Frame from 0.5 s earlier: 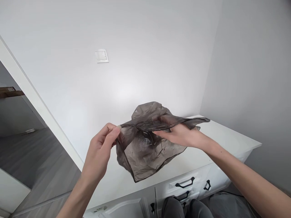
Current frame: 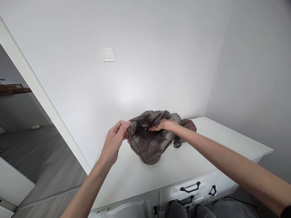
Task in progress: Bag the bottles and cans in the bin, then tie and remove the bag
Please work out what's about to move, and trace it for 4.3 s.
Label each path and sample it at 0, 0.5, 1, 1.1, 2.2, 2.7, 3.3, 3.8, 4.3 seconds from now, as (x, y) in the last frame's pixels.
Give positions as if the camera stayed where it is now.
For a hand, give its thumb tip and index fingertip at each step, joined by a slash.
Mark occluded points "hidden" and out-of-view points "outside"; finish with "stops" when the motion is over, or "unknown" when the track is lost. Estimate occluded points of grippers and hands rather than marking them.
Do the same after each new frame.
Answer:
empty black bin liner: (151, 136) (144, 125) (144, 121) (145, 123) (149, 135) (149, 136) (147, 134) (166, 136) (215, 134)
mauve plastic waste bin: (151, 154) (151, 154) (151, 154) (151, 154) (151, 154) (151, 154) (147, 143) (165, 147) (212, 148)
left hand: (131, 121)/(129, 132) (124, 123)/(122, 132) (122, 124)/(122, 128) (125, 127)/(123, 132) (134, 164)/(135, 156) (127, 164)/(125, 157) unknown

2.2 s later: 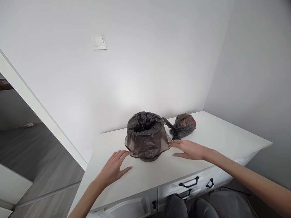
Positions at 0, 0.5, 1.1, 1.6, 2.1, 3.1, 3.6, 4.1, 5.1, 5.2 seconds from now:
empty black bin liner: (146, 133) (146, 134) (144, 132) (165, 134) (216, 130) (219, 127) stops
mauve plastic waste bin: (147, 146) (147, 146) (145, 144) (164, 147) (213, 144) stops
left hand: (130, 164)/(132, 156) (124, 163)/(122, 155) unknown
right hand: (174, 153)/(170, 150) (149, 125)/(144, 121) (144, 137)/(145, 135) (173, 144)/(189, 144) (231, 126)/(235, 127) (187, 157)/(183, 155) (176, 152)/(175, 155) stops

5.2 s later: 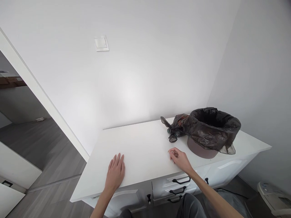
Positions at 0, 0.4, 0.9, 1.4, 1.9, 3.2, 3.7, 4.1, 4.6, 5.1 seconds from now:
empty black bin liner: (214, 129) (214, 129) (214, 129) (214, 129) (212, 129) (188, 133) (213, 128) (217, 127) stops
mauve plastic waste bin: (207, 142) (207, 142) (207, 142) (207, 142) (206, 144) (186, 150) (207, 144) (208, 141) stops
black bag of recyclables: (178, 126) (178, 126) (178, 126) (178, 126) (178, 126) (178, 126) (178, 126) (178, 126) (180, 126) (155, 144)
left hand: (123, 163)/(123, 155) (123, 166)/(124, 157) (123, 167)/(124, 158) (123, 167)/(124, 157) (123, 167)/(124, 157) (124, 166)/(124, 158) (124, 166)/(124, 158) (124, 166)/(124, 158) (124, 166)/(125, 158) (127, 166)/(129, 159)
right hand: (169, 152)/(169, 154) (168, 155)/(168, 158) (214, 144)/(208, 133) (224, 141)/(225, 124) (218, 139)/(218, 129) (191, 145)/(192, 142) (213, 133)/(214, 129) unknown

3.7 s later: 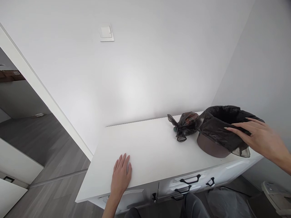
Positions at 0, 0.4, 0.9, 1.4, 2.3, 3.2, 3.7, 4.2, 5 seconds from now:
black bag of recyclables: (186, 125) (186, 125) (187, 124) (165, 144) (172, 146) (177, 147) (178, 149) (182, 164) (187, 165)
left hand: (130, 165)/(130, 156) (130, 165)/(130, 156) (130, 165)/(130, 156) (134, 165)/(135, 158) (147, 159)/(148, 160) (152, 156)/(152, 157) (137, 154)/(130, 150) (154, 176)/(163, 170) (170, 173)/(176, 162)

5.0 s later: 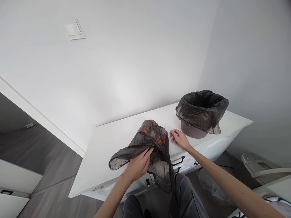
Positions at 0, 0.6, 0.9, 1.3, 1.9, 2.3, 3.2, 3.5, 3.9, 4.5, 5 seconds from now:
black bag of recyclables: (149, 150) (148, 146) (148, 144) (148, 144) (148, 144) (148, 144) (146, 144) (145, 144) (143, 148) stops
orange soda can: hidden hidden (154, 151) (130, 146) (102, 141) (103, 138) stops
orange soda can: hidden hidden hidden (146, 127) (146, 127) (146, 127) (146, 127) (146, 129) (130, 163) (92, 154) (98, 148)

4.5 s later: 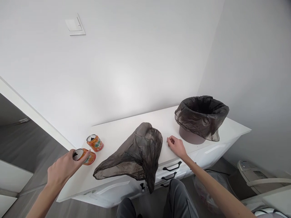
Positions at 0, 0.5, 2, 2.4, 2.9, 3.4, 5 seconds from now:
orange soda can: (85, 157) (92, 150) (95, 148) stops
clear bottle with teal cap: hidden hidden (134, 156) (116, 157) (75, 159) (88, 152) (88, 152)
left hand: (90, 151)/(79, 161) (96, 146)/(86, 151) (132, 164)/(129, 162) unknown

